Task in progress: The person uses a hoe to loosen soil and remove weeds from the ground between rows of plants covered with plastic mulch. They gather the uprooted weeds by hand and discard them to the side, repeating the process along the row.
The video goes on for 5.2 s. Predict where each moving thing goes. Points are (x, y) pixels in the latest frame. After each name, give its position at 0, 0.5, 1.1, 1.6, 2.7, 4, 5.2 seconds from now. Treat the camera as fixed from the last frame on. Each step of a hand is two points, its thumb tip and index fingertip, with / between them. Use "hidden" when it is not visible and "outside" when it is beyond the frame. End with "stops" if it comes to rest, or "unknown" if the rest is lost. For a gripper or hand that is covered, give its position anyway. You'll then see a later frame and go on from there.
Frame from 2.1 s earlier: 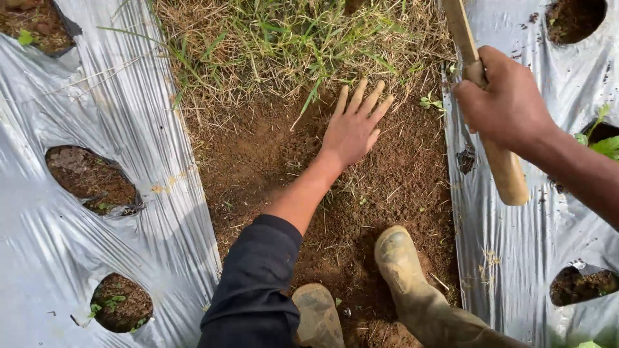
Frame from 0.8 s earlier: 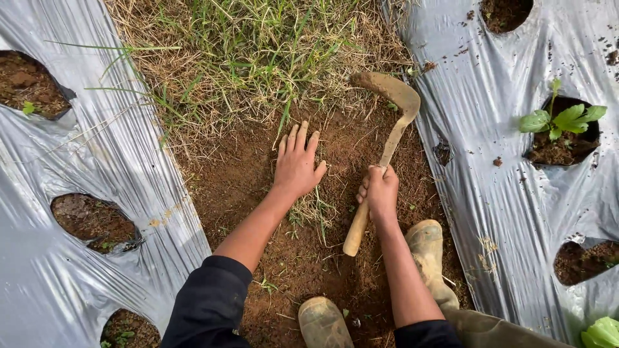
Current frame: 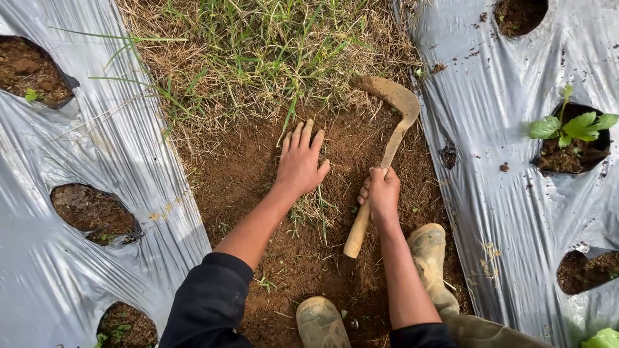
curved hand hoe with wooden handle: (389, 155) (378, 155) (377, 172) (361, 179) (384, 161) (372, 166) (353, 136)
left hand: (326, 163)/(322, 135) (325, 162)/(322, 135) (323, 162)/(322, 135) (330, 135)/(326, 97) (319, 147)/(320, 151) (334, 157)/(323, 171) (281, 103)/(286, 118)
right hand: (374, 170)/(373, 171) (363, 170)/(361, 170) (365, 186)/(363, 189) (352, 194)/(350, 199) (370, 178)/(369, 178) (361, 180)/(360, 184) (344, 143)/(342, 152)

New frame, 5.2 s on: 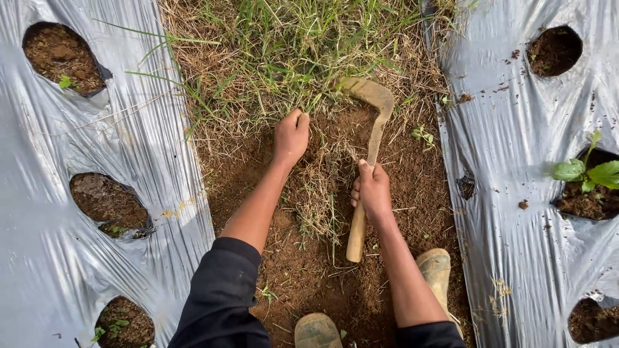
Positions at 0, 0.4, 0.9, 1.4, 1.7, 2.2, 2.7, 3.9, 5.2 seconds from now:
curved hand hoe with wooden handle: (372, 157) (373, 161) (391, 141) (409, 143) (394, 146) (368, 175) (380, 208) (366, 170) (363, 184)
left hand: (304, 116)/(307, 131) (304, 119)/(305, 134) (306, 119)/(304, 134) (304, 121)/(304, 136) (302, 121)/(299, 137) (298, 121)/(301, 136) (326, 134)/(315, 116) (299, 133)/(304, 139) (296, 141)/(292, 159)
right hand: (363, 162)/(359, 171) (362, 169)/(361, 178) (376, 153)/(371, 161) (387, 151)/(381, 155) (379, 157)/(373, 163) (360, 184)/(356, 191) (373, 223)/(372, 232) (356, 177)/(350, 182) (355, 192)/(350, 199)

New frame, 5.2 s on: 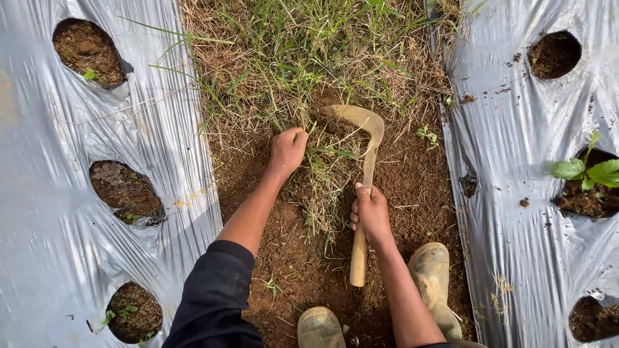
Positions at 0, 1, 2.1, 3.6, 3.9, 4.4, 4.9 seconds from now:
curved hand hoe with wooden handle: (368, 179) (388, 176) (390, 196) (376, 204) (386, 171) (365, 164) (359, 175)
bunch of uprooted grass weeds: (326, 189) (328, 202) (331, 199) (331, 199) (331, 197) (324, 195) (324, 195)
left hand: (304, 135)/(300, 152) (336, 164)/(325, 178) (322, 156)/(316, 129) (330, 156)/(322, 126) (340, 178)/(338, 167) (311, 160)/(299, 133) (312, 158)/(297, 131)
right hand: (360, 185)/(355, 193) (377, 182)/(376, 192) (379, 206)/(377, 214) (369, 216)/(367, 223) (378, 176)/(376, 187) (355, 169)/(355, 181) (350, 181)/(350, 189)

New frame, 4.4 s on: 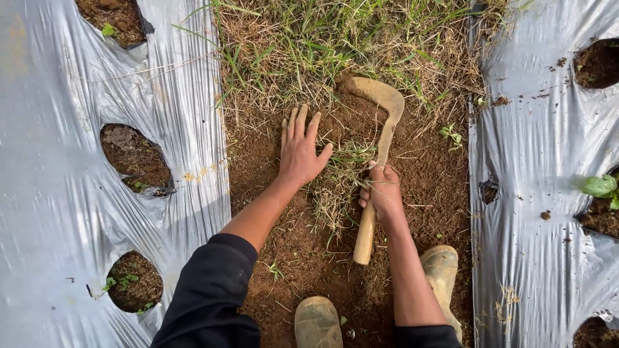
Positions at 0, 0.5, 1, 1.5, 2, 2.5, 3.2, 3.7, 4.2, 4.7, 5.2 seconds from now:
curved hand hoe with wooden handle: (383, 157) (375, 167) (371, 157) (368, 164) (383, 184) (367, 158) (364, 160) (364, 177) (368, 153) (362, 150) (355, 151)
left hand: (328, 146)/(318, 117) (328, 144)/(316, 114) (334, 142)/(318, 100) (337, 130)/(327, 97) (323, 145)/(321, 125) (309, 141)/(291, 112) (312, 139)/(297, 106) (306, 133)/(301, 120) (319, 155)/(315, 146) (305, 145)/(296, 120) (306, 145)/(289, 112)
right hand: (372, 160)/(371, 172) (365, 172)/(363, 181) (364, 160)/(360, 167) (362, 172)/(353, 182) (375, 196)/(372, 206) (360, 165)/(353, 171) (357, 165)/(353, 175) (359, 184)/(359, 197) (362, 163)/(360, 174) (359, 157)/(353, 172) (350, 154)/(348, 169)

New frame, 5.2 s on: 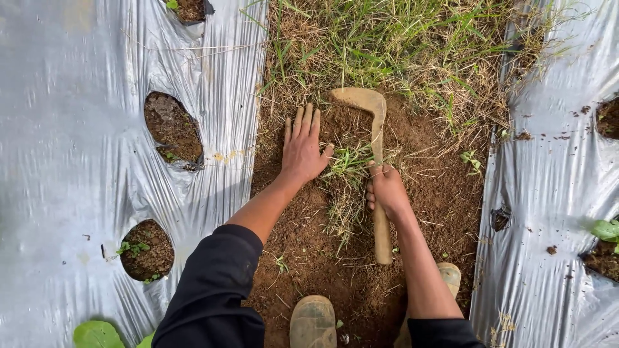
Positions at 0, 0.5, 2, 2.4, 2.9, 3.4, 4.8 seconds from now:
curved hand hoe with wooden handle: (377, 159) (372, 154) (376, 159) (392, 139) (378, 141) (383, 137) (424, 167)
left hand: (330, 146)/(320, 112) (329, 146)/(319, 109) (306, 133)/(303, 96) (325, 159)/(326, 141) (302, 150)/(302, 150) (279, 132)/(284, 122) (334, 152)/(323, 129)
right hand: (373, 161)/(367, 176) (368, 156)/(363, 170) (369, 163)/(368, 174) (387, 149)/(382, 161) (370, 148)/(365, 161) (373, 146)/(369, 158) (419, 174)/(419, 189)

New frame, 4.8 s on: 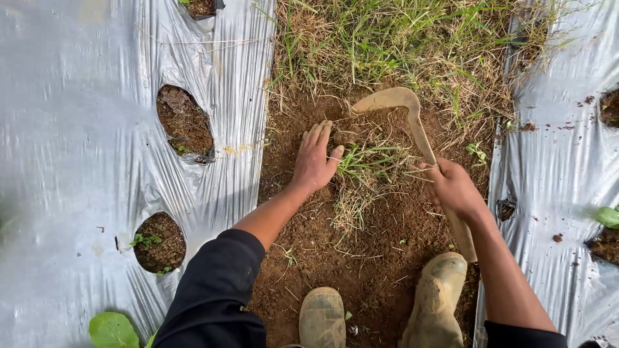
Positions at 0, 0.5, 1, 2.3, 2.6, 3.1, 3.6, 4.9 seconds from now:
curved hand hoe with wooden handle: (429, 159) (435, 189) (534, 134) (536, 197) (531, 189) (550, 177) (514, 165) (505, 180)
bunch of uprooted grass weeds: (362, 176) (370, 186) (382, 212) (366, 198) stops
left hand: (341, 146)/(329, 123) (369, 140)/(355, 113) (414, 189)/(419, 167) (470, 181)/(468, 172) (459, 168)/(453, 175) (495, 161)/(502, 140) (435, 129)/(442, 125) (456, 136)/(449, 130)
right hand: (425, 166)/(425, 181) (436, 196)/(430, 204) (524, 146)/(548, 166) (520, 203)/(512, 208) (517, 198)/(508, 201) (530, 187)/(521, 191) (500, 172)/(490, 177) (493, 183)/(483, 190)

